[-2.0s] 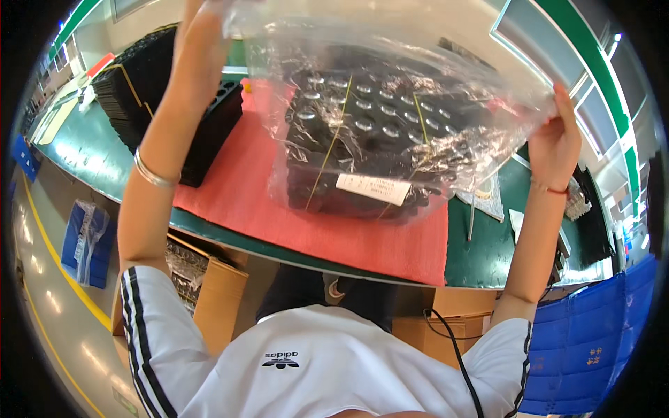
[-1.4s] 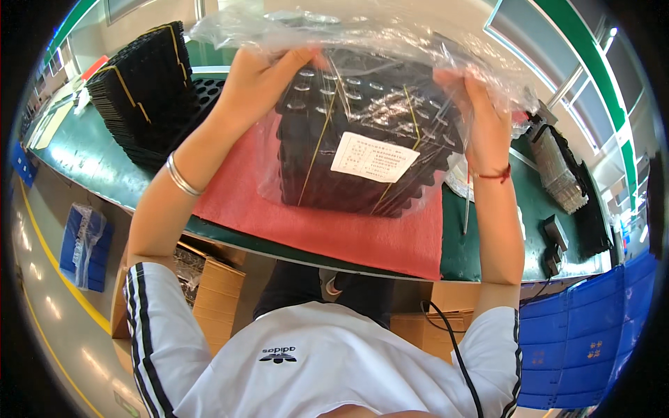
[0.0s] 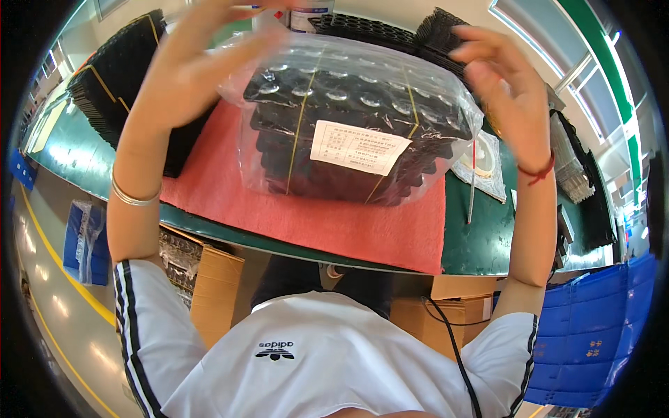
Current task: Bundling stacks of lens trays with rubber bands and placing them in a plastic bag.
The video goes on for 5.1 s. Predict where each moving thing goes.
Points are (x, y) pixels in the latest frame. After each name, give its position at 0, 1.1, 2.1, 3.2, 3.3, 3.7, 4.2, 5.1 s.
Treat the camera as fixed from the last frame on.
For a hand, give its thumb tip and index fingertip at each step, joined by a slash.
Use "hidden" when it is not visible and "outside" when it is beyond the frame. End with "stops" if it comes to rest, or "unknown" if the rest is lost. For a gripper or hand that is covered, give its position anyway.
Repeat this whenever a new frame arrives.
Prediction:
yellow rubber band: (215, 66) (215, 66) hidden (357, 228) (366, 229) (412, 192) (359, 191) (346, 77)
left hand: (267, 56)/(288, 1) (270, 109)/(299, 92) (274, 73)/(274, 62) (348, 222)/(341, 180) (352, 217)/(348, 170) (412, 213)/(401, 165) (134, 90)/(145, 126) (251, 135)/(259, 142)
right hand: (462, 80)/(460, 43) (481, 109)/(447, 67) (524, 161)/(493, 119) (365, 235)/(373, 184) (373, 232)/(372, 183) (392, 221)/(384, 177) (571, 220)/(551, 221) (455, 151)/(457, 179)

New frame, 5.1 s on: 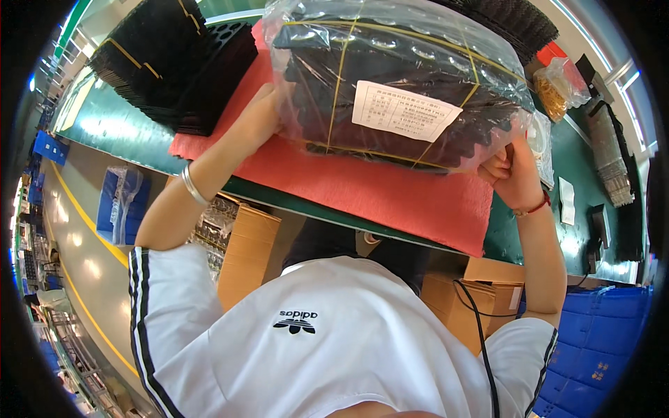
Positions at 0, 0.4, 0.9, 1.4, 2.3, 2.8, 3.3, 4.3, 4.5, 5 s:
stack of black lens trays in a clear plastic bag: (395, 89) (382, 82) (391, 87) (363, 70) (390, 87) (393, 81) (385, 81) (413, 80) (415, 81) (388, 75)
yellow rubber band: (392, 33) (397, 34) (498, 66) (452, 52) (356, 128) (364, 24) (357, 30) (310, 69) (338, 19) (328, 20)
left hand: (289, 92)/(298, 100) outside (509, 104)/(504, 80) (444, 41)/outside (510, 92)/(501, 50) (337, 18)/outside (365, 140)/(343, 163) (293, 130)/(294, 135) (283, 105)/(285, 106) (270, 32)/(272, 0)
right hand: (507, 124)/(507, 155) (479, 121)/(476, 131) (484, 111)/(481, 133) (461, 94)/(465, 123) (540, 61)/(517, 59) (408, 33)/outside (411, 82)/outside (470, 102)/outside (472, 109)/outside (457, 93)/(390, 4)

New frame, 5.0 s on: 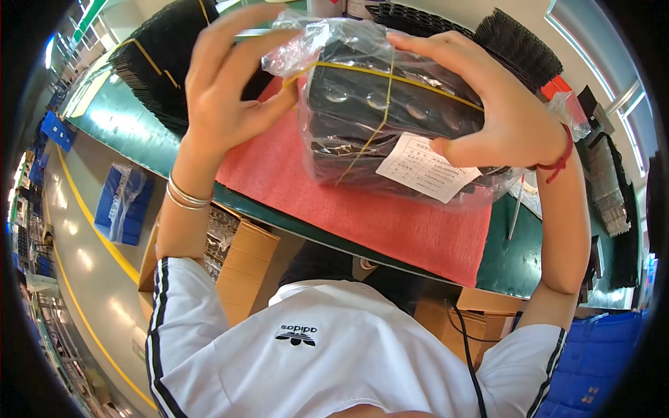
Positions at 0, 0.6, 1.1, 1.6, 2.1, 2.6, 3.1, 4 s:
stack of black lens trays in a clear plastic bag: (397, 115) (389, 112) (396, 109) (421, 129) (412, 126) (413, 121) (412, 125) (269, 194)
yellow rubber band: (350, 68) (357, 54) (389, 58) (492, 107) (491, 100) (489, 92) (487, 82) hidden
left hand: (291, 64)/(297, 35) (299, 67)/(313, 62) (296, 85)/(310, 65) (511, 145)/(527, 84) (489, 150)/(486, 116) (507, 144)/(521, 96) (455, 130)/(483, 57) (170, 192)/(192, 53)
right hand: (459, 137)/(405, 49) (435, 127)/(392, 46) (424, 88)/(415, 20) (525, 124)/(514, 126) (494, 140)/(476, 127) (488, 106)/(482, 114) (505, 196)/(501, 175) (456, 256)/(455, 229)

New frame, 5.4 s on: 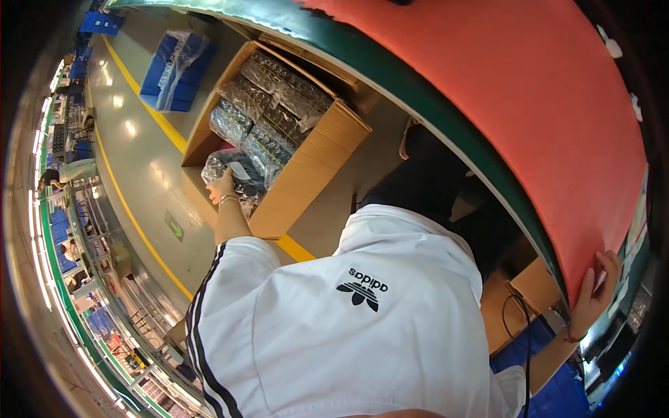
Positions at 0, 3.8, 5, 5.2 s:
right hand: (592, 272)/(598, 259) (579, 268)/(590, 267) stops

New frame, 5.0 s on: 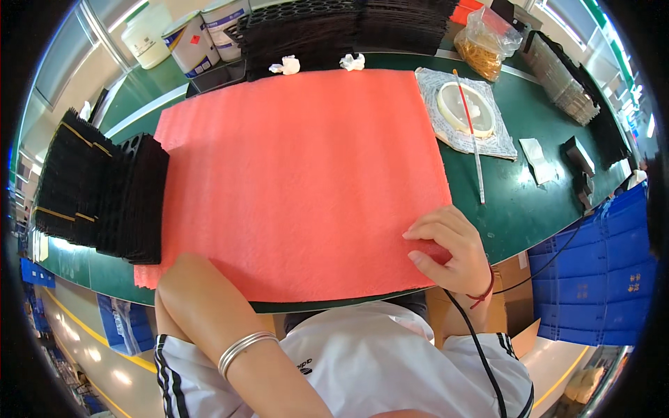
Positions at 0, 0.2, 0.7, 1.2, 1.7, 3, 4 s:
left hand: outside outside outside (365, 154)/(392, 134) (304, 96)/(295, 64) (301, 99)/(284, 67) (300, 97)/(287, 65)
right hand: (412, 253)/(416, 239) (412, 254)/(416, 240) (413, 249)/(416, 237) (413, 252)/(415, 237) (491, 176)/(490, 163) (516, 100)/(502, 107) (512, 101)/(499, 110)

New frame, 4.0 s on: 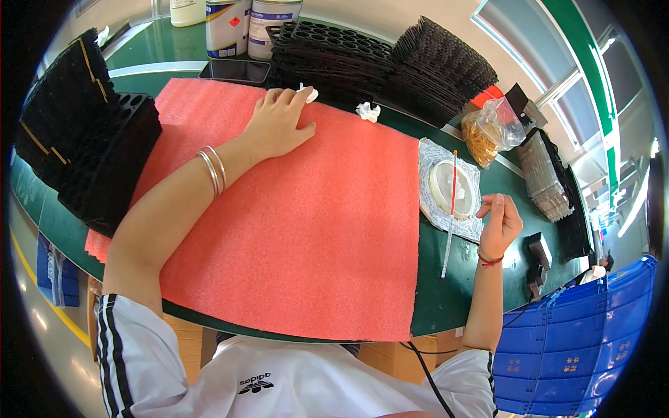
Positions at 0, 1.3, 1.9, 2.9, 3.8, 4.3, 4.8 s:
crumpled white tissue: (308, 94) (310, 106) hidden (414, 194) (391, 232) (360, 227) (348, 276)
left hand: (309, 124)/(310, 88) (323, 132)/(316, 131) (319, 134)/(314, 132) (376, 215)/(392, 193) (363, 248)/(357, 237) (365, 249)/(360, 248) (360, 256)/(344, 253)
right hand: (499, 196)/(484, 200) (497, 195)/(483, 200) (496, 195)/(483, 201) (432, 201)/(434, 175) (394, 245)/(410, 246) (370, 247)/(379, 239) (370, 287)/(364, 288)

